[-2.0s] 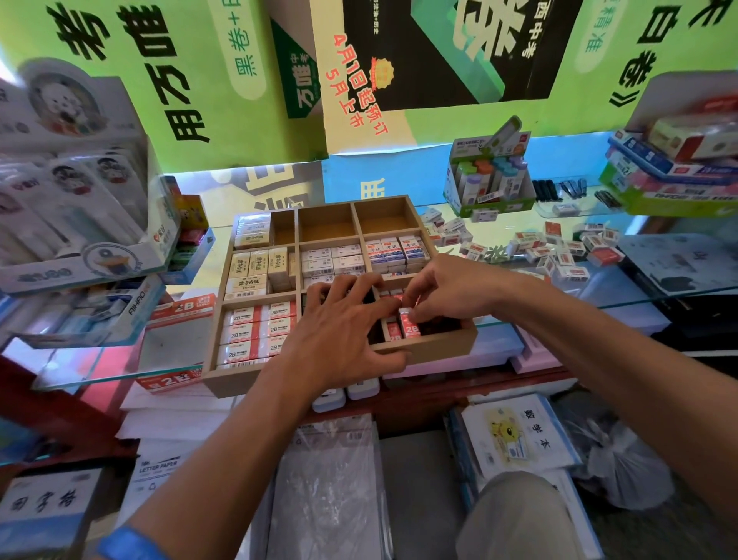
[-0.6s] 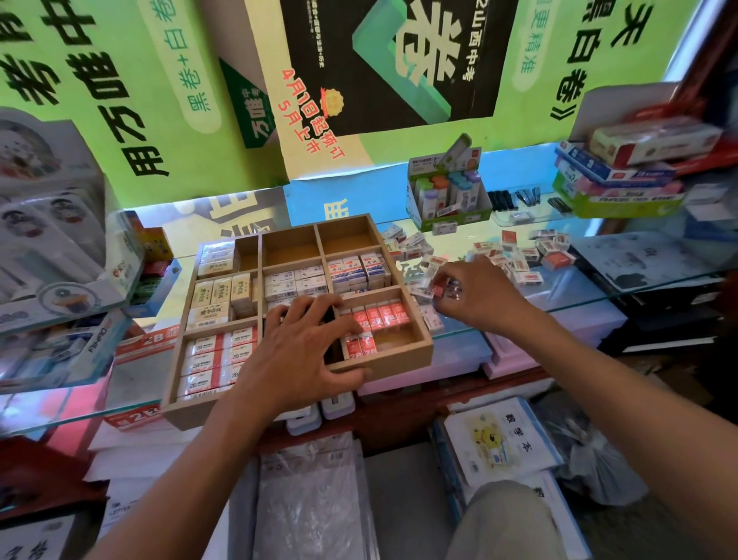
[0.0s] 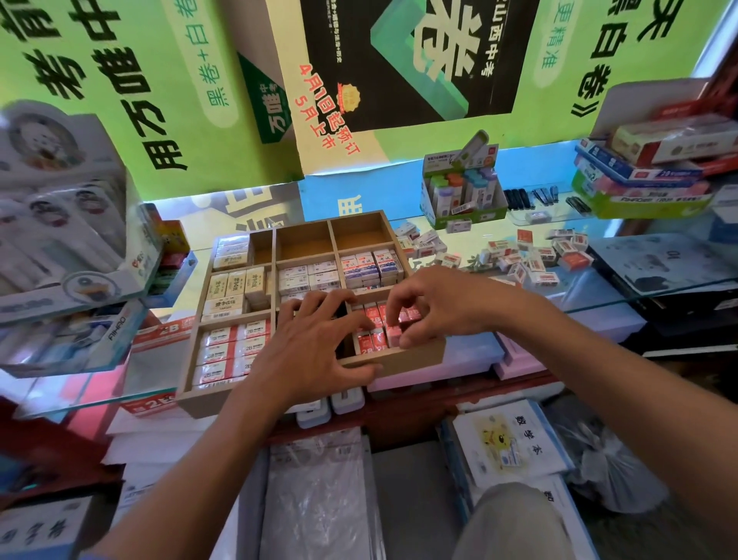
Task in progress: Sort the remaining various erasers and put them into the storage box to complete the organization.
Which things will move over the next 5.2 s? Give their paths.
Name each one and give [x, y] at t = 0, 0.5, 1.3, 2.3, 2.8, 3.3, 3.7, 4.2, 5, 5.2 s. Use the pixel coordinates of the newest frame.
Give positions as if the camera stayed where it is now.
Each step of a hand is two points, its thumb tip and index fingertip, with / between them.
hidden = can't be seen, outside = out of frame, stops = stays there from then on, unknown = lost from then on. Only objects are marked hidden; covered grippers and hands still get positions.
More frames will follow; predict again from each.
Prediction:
handful of white erasers: hidden hidden hidden hidden hidden [470, 287] [449, 319] [439, 287] [495, 242] [476, 225]
left hand: [381, 368]/[370, 325] [378, 369]/[369, 323] [383, 367]/[369, 322] [386, 367]/[368, 296] stops
right hand: [396, 345]/[387, 327] [396, 336]/[387, 331] [520, 283]/[509, 276] [528, 285]/[517, 269] [519, 274]/[520, 256] [461, 288]/[465, 274] [437, 327]/[446, 318] [437, 296]/[433, 276] [472, 230]/[476, 230] [457, 237]/[464, 226]

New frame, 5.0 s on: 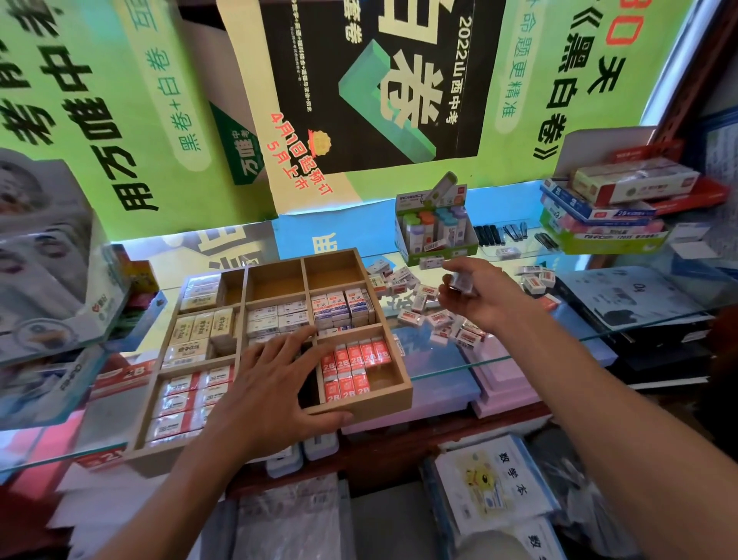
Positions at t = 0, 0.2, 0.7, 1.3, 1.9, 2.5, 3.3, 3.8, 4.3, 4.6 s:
handful of white erasers: [461, 282] [444, 265] [428, 260] [429, 264] [400, 272] [415, 265] [188, 382] [47, 510] [103, 478] [135, 414]
white eraser: hidden hidden hidden hidden hidden hidden hidden hidden [121, 501] [269, 368]
left hand: [351, 418]/[333, 335] [351, 417]/[333, 335] [349, 413]/[333, 335] [348, 413]/[333, 332] [349, 414]/[334, 333] [348, 414]/[334, 334] [179, 367]/[193, 346] [51, 466]/[99, 434] [63, 450]/[92, 439] [106, 377]/[124, 373]
right hand: [438, 270]/[443, 270] [426, 276]/[432, 265] [438, 277]/[423, 267] [425, 272]/[429, 265] [400, 271]/[393, 264] [414, 271]/[416, 258] [155, 385]/[146, 367] outside [79, 435]/[77, 446] [262, 359]/[252, 348]

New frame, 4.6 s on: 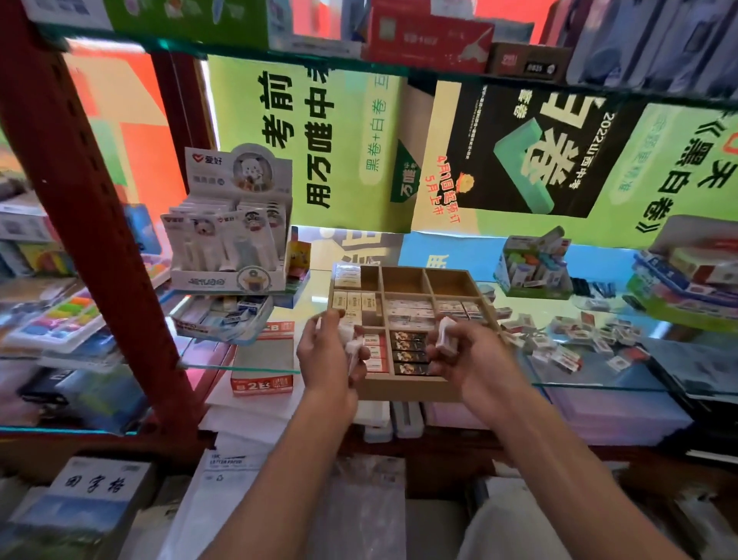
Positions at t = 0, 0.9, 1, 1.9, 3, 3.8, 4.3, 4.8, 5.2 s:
handful of white erasers: [349, 344] [363, 313] stops
white eraser: [446, 336] [435, 301] [424, 303] [400, 309] hidden hidden [400, 321] stops
white eraser: hidden hidden hidden hidden hidden [402, 313] [420, 306] [422, 313] [421, 315]
left hand: [339, 314]/[346, 314] [364, 286]/[369, 285] [364, 286]/[369, 286] [364, 286]/[370, 287] [357, 283]/[363, 285] stops
right hand: [445, 328]/[432, 319] [435, 301]/[439, 290] [424, 302]/[429, 293] [399, 311]/[385, 298] [395, 303]/[395, 300] [407, 307]/[402, 286] [413, 308]/[408, 301] [421, 325]/[414, 316] [421, 323]/[418, 317]

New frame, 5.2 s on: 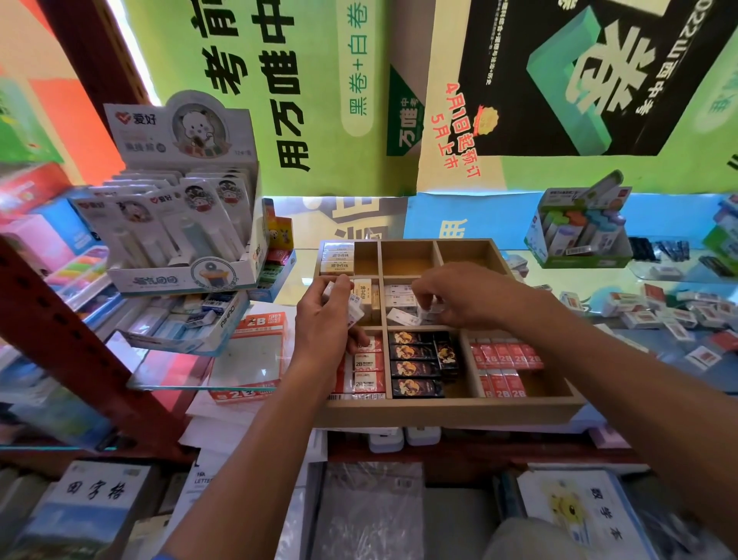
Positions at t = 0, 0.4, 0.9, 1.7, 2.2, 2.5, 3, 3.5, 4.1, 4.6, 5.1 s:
white eraser: hidden hidden hidden hidden hidden hidden [416, 280] [406, 312] [403, 318] stops
right hand: [431, 317]/[425, 311] [416, 320]/[412, 309] [415, 319]/[410, 316] [424, 315]/[414, 301] [425, 319]/[439, 313] [382, 302]/[385, 299] [411, 279]/[401, 254] [396, 305]/[393, 306] [408, 317]/[400, 314] [399, 319]/[401, 315] [398, 324]/[395, 315]

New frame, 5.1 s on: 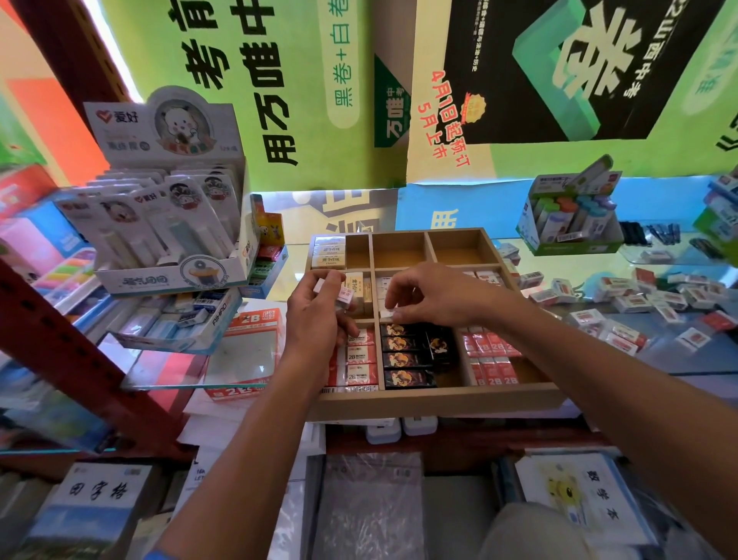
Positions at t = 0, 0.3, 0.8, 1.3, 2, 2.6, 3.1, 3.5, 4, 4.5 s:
handful of white erasers: [343, 294] [343, 295] [343, 294] [342, 287] [339, 303] [335, 299] [349, 287] [363, 297] [388, 283] [387, 276]
white eraser: hidden hidden hidden [355, 290] [424, 309] [427, 307] hidden hidden hidden hidden
left hand: [334, 272]/[345, 273] [334, 271]/[345, 273] [334, 271]/[345, 273] [340, 267]/[350, 275] [331, 279]/[347, 275] [324, 287]/[342, 271] [340, 273]/[351, 258] [353, 275]/[371, 275] [355, 278]/[370, 279] [349, 277]/[364, 278]
right hand: [390, 316]/[387, 307] [395, 300]/[387, 301] [409, 305]/[396, 303] [348, 304]/[353, 283] [431, 310]/[424, 308] [442, 289]/[420, 287] [344, 300]/[350, 285] [362, 320]/[349, 271] [386, 280]/[384, 269] [391, 275]/[388, 276]

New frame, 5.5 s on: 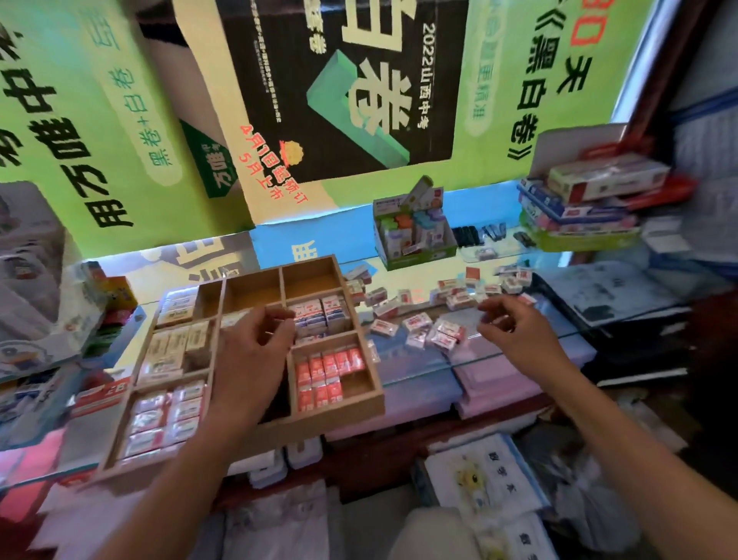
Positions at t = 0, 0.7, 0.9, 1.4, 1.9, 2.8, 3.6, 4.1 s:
red and white eraser: hidden hidden hidden [359, 279] [368, 276] [354, 255] [343, 381] [371, 358]
red and white eraser: hidden hidden hidden hidden hidden hidden [315, 382] [334, 370]
left hand: [290, 315]/[296, 314] [362, 294]/[364, 285] [376, 298]/[375, 281] [363, 279]/[361, 269] [371, 294]/[379, 266] [361, 260]/[354, 253] [344, 402]/[325, 347] [347, 392]/[341, 349]
right hand: [478, 326]/[476, 313] [485, 322]/[478, 325] [478, 323]/[475, 334] [477, 321]/[474, 332] [478, 322]/[473, 332] [474, 322]/[471, 334] [343, 377]/[332, 351] [369, 357]/[366, 338]

